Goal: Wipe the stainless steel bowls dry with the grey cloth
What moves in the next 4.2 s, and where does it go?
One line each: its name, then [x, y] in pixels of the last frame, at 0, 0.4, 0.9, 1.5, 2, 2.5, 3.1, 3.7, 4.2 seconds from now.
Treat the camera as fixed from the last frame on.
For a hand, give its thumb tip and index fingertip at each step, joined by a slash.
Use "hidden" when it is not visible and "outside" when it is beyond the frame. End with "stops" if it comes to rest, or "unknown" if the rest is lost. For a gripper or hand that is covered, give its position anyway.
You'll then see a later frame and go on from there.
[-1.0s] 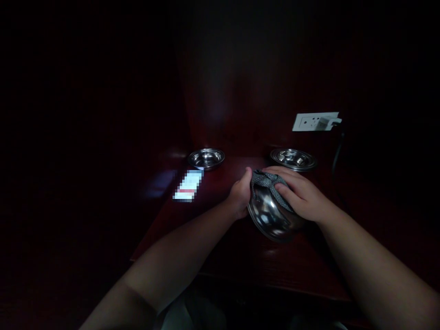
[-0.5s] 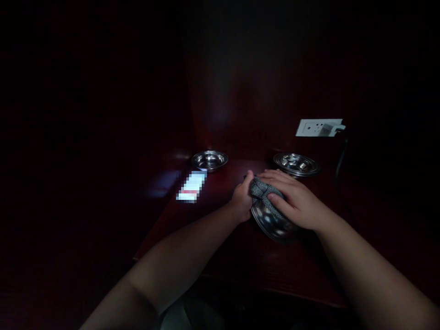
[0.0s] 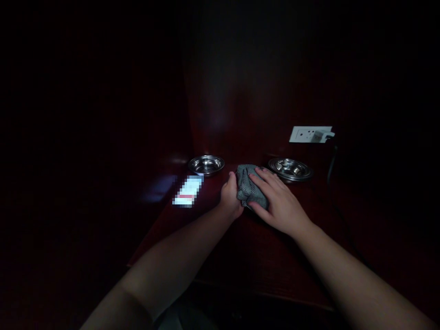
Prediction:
stainless steel bowl: [257, 200] [254, 189] [260, 196] [261, 197] [259, 193] [260, 191] [263, 196] [261, 199] [261, 191]
grey cloth: [250, 185] [265, 179] [275, 183] [276, 183] [280, 185] [285, 183] [283, 183] [279, 187] [284, 182]
left hand: [233, 172]/[245, 174] [229, 174]/[239, 172] [234, 176]/[245, 177] [237, 175]/[247, 178] [233, 169]/[252, 174] [236, 175]/[242, 177] [241, 174]/[246, 180] stops
right hand: [252, 203]/[250, 176] [268, 192]/[267, 172] [276, 184]/[272, 173] [280, 183]/[272, 174] [279, 181]/[272, 178] [283, 180]/[277, 180] [285, 183]/[277, 178] [278, 187]/[274, 174] [282, 179]/[279, 171]

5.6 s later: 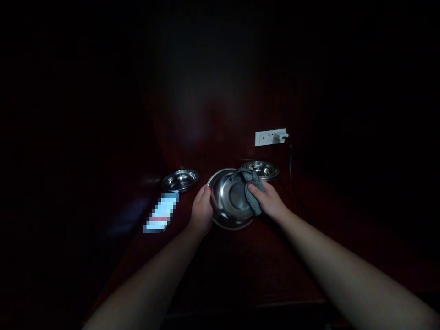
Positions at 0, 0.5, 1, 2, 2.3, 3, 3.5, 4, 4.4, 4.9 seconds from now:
left hand: [209, 187]/[214, 187] [213, 187]/[217, 192] [205, 184]/[219, 181] [216, 187]/[221, 187] [216, 187]/[221, 190] [217, 188]/[222, 190] [216, 187]/[221, 193] [217, 187]/[221, 191] stops
right hand: [249, 186]/[245, 181] [250, 187]/[246, 187] [253, 182]/[252, 177] [257, 184]/[254, 176] [254, 185]/[253, 178] [252, 189]/[252, 178] [256, 185]/[251, 178] [250, 189]/[251, 178] [247, 193]/[251, 179] [254, 182]/[259, 176]

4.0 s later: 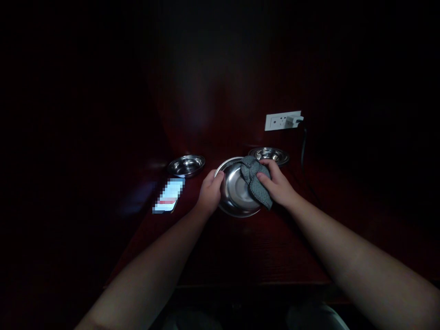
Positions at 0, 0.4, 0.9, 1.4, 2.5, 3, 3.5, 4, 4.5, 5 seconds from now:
grey cloth: [256, 181] [257, 180] [263, 175] [259, 177] [262, 174] [261, 176] [260, 177] [258, 179] [257, 182] [260, 184]
right hand: [257, 174]/[258, 164] [254, 178]/[259, 164] [262, 167]/[267, 161] [258, 172]/[264, 163] [262, 167]/[269, 161] [261, 167]/[264, 166] [260, 168]/[263, 167] [258, 170]/[260, 168] [256, 174]/[258, 171] [255, 173]/[258, 172]

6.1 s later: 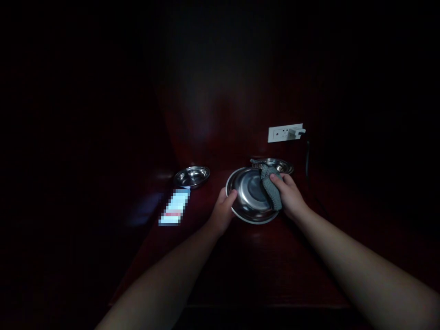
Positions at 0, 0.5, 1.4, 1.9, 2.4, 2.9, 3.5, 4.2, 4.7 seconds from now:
grey cloth: [270, 184] [265, 190] [262, 192] [262, 194] [266, 186] [264, 190] [263, 193] stops
right hand: [271, 175]/[273, 177] [265, 180]/[268, 180] [261, 184]/[264, 182] [260, 185]/[263, 183] [267, 178]/[271, 176] [263, 181]/[267, 179] stops

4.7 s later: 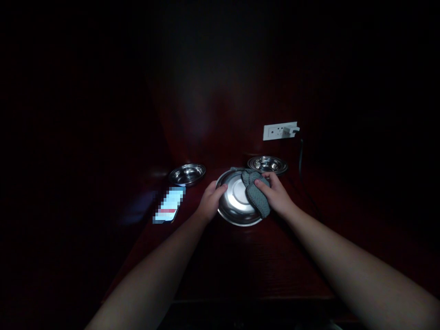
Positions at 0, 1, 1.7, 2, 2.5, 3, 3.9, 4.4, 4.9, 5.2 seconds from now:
stainless steel bowl: [242, 197] [245, 191] [242, 194] [242, 196] [243, 202] [245, 209] [244, 194] [244, 198] [243, 201] [245, 196]
grey cloth: [257, 192] [260, 183] [258, 189] [258, 190] [257, 194] [258, 196] [259, 187] [258, 191] [256, 192] [260, 187]
left hand: [226, 185]/[227, 183] [230, 190]/[229, 183] [226, 184]/[227, 182] [226, 184]/[228, 182] [229, 185]/[232, 189] [232, 188]/[236, 193] [229, 187]/[228, 183] stops
right hand: [255, 181]/[260, 178] [262, 174]/[267, 174] [257, 179]/[262, 177] [256, 181]/[260, 178] [253, 183]/[258, 184] [253, 185]/[256, 186] [260, 177]/[262, 177] [257, 180]/[260, 179] [255, 182]/[258, 180] [261, 175]/[264, 175]

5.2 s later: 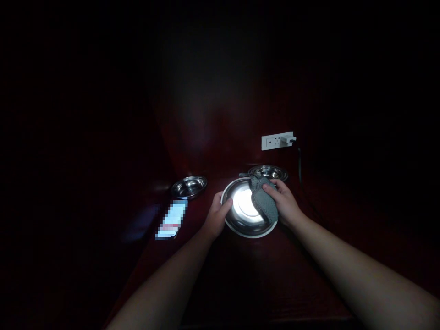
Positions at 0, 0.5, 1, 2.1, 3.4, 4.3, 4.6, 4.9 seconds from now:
stainless steel bowl: [249, 207] [247, 201] [246, 211] [250, 230] [250, 220] [248, 202] [249, 207] [249, 209]
grey cloth: [264, 197] [262, 195] [261, 201] [262, 211] [262, 207] [264, 195] [263, 200] [262, 201]
left hand: [232, 200]/[230, 193] [232, 202]/[229, 193] [229, 197]/[232, 194] [236, 201]/[241, 203] [234, 198]/[237, 203] [233, 197]/[233, 195] [234, 196]/[235, 198] [235, 197]/[235, 199]
right hand: [264, 185]/[266, 185] [262, 185]/[265, 184] [258, 190]/[261, 189] [254, 197]/[254, 197] [256, 195]/[258, 194] [264, 185]/[266, 186] [262, 187]/[264, 189] [261, 188]/[264, 191]

